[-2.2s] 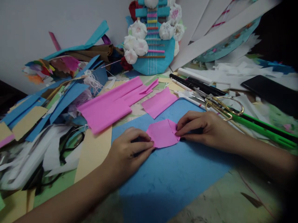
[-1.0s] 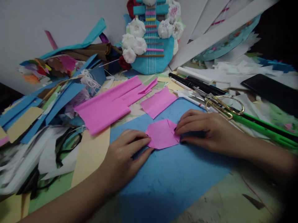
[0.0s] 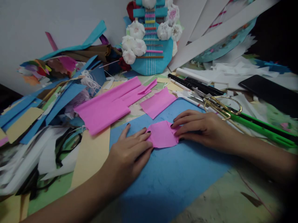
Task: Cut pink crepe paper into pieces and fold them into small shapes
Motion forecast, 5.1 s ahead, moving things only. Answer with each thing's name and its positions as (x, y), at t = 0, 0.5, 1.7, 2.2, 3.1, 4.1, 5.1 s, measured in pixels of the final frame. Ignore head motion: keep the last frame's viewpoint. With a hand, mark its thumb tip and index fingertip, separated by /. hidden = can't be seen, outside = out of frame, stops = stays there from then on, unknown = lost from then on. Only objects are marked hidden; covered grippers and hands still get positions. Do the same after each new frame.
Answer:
left hand: (150, 148)/(155, 147) (150, 145)/(153, 146) (150, 140)/(150, 145) (149, 141)/(149, 146) (149, 141)/(150, 144) (150, 141)/(150, 144) (151, 140)/(150, 145)
right hand: (180, 137)/(175, 139) (181, 144)/(175, 138) (178, 134)/(178, 135) (180, 129)/(177, 134) (180, 133)/(177, 136) stops

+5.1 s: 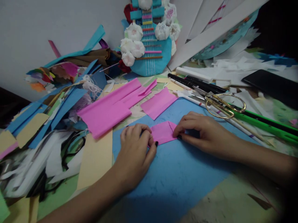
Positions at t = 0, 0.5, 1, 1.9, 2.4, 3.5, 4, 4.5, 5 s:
folded pink crepe paper piece: (162, 133) (163, 133) (163, 133) (162, 133) (162, 132) (163, 134) (171, 140) (173, 135) (172, 141)
left hand: (153, 141)/(151, 146) (152, 141)/(151, 146) (152, 141)/(151, 146) (156, 154)/(161, 144) (191, 189)/(173, 139) (178, 177)/(162, 147) (165, 163)/(163, 147) (154, 150)/(158, 137) (157, 152)/(161, 132)
right hand: (182, 135)/(175, 139) (183, 136)/(172, 140) (185, 137)/(173, 141) (188, 135)/(178, 141) (189, 136)/(178, 141) (191, 141)/(178, 141) (192, 126)/(180, 132) (186, 126)/(168, 125) (180, 134)/(173, 136)

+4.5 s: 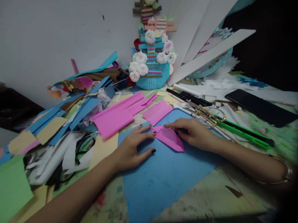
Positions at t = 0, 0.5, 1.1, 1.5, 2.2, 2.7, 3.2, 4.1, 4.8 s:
folded pink crepe paper piece: (168, 138) (166, 141) (160, 142) (160, 141) (160, 144) (159, 145) (159, 140) (158, 141) (157, 142)
left hand: (152, 149)/(156, 139) (154, 150)/(158, 133) (147, 151)/(151, 150) (147, 149)/(150, 146) (148, 153)/(153, 150) (147, 154)/(154, 151) (147, 149)/(152, 148) (146, 150)/(151, 148) (147, 152)/(152, 149)
right hand: (179, 131)/(164, 130) (173, 136)/(168, 138) (173, 140)/(163, 135) (174, 138)/(168, 140) (175, 140)/(168, 145) (175, 144)/(169, 147) (172, 144)/(167, 143) (172, 145)/(167, 147) (173, 147)/(167, 148)

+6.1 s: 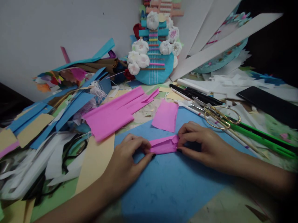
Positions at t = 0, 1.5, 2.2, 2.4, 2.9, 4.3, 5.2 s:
folded pink crepe paper piece: (164, 146) (164, 146) (163, 140) (162, 136) (162, 139) (165, 140) (166, 144)
left hand: (149, 152)/(151, 150) (151, 154)/(163, 146) (153, 147)/(159, 142) (152, 143)/(156, 138) (151, 149)/(154, 140) (153, 141)/(149, 136) (157, 148)/(152, 141)
right hand: (181, 147)/(178, 151) (179, 152)/(171, 148) (181, 140)/(172, 141) (182, 138)/(174, 139) (183, 144)/(177, 144) (175, 140)/(174, 144) (176, 139)/(175, 147)

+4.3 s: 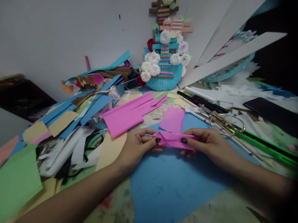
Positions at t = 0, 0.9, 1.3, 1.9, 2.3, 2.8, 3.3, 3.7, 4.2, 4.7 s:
folded pink crepe paper piece: (172, 140) (174, 144) (174, 147) (192, 174) (201, 185) (199, 191) (194, 177) (190, 173) (190, 179) (193, 181)
left hand: (162, 139)/(158, 135) (165, 146)/(160, 140) (166, 148)/(160, 143) (178, 169)/(175, 145) (179, 172)/(179, 146) (178, 177)/(181, 146) (185, 171)/(174, 141) (178, 159)/(171, 142) (182, 164)/(174, 146) (182, 166)/(173, 145)
right hand: (182, 140)/(180, 144) (182, 139)/(181, 147) (183, 140)/(182, 147) (176, 162)/(173, 156) (176, 159)/(176, 162) (177, 166)/(179, 165) (180, 151)/(184, 151) (179, 145)/(183, 146) (177, 150)/(182, 151) (177, 151)/(183, 152)

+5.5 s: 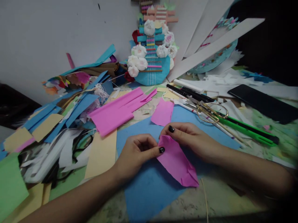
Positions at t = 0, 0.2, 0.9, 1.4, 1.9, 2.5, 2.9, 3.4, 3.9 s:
folded pink crepe paper piece: (176, 161) (167, 140) (158, 128) (155, 125) (155, 122) (156, 122) (156, 122) (156, 122) (159, 122)
left hand: (164, 149)/(158, 154) (152, 135)/(147, 140) (142, 131)/(133, 132) (142, 134)/(141, 125) (143, 133)/(143, 130) (144, 132)/(141, 130) (145, 131)/(139, 129) (147, 131)/(133, 125) (145, 130)/(144, 126)
right hand: (165, 131)/(165, 141) (167, 135)/(164, 133) (174, 129)/(178, 115) (173, 129)/(172, 125) (173, 127)/(174, 125) (172, 127)/(174, 127) (172, 126)/(174, 123) (175, 122)/(179, 116) (173, 128)/(172, 122)

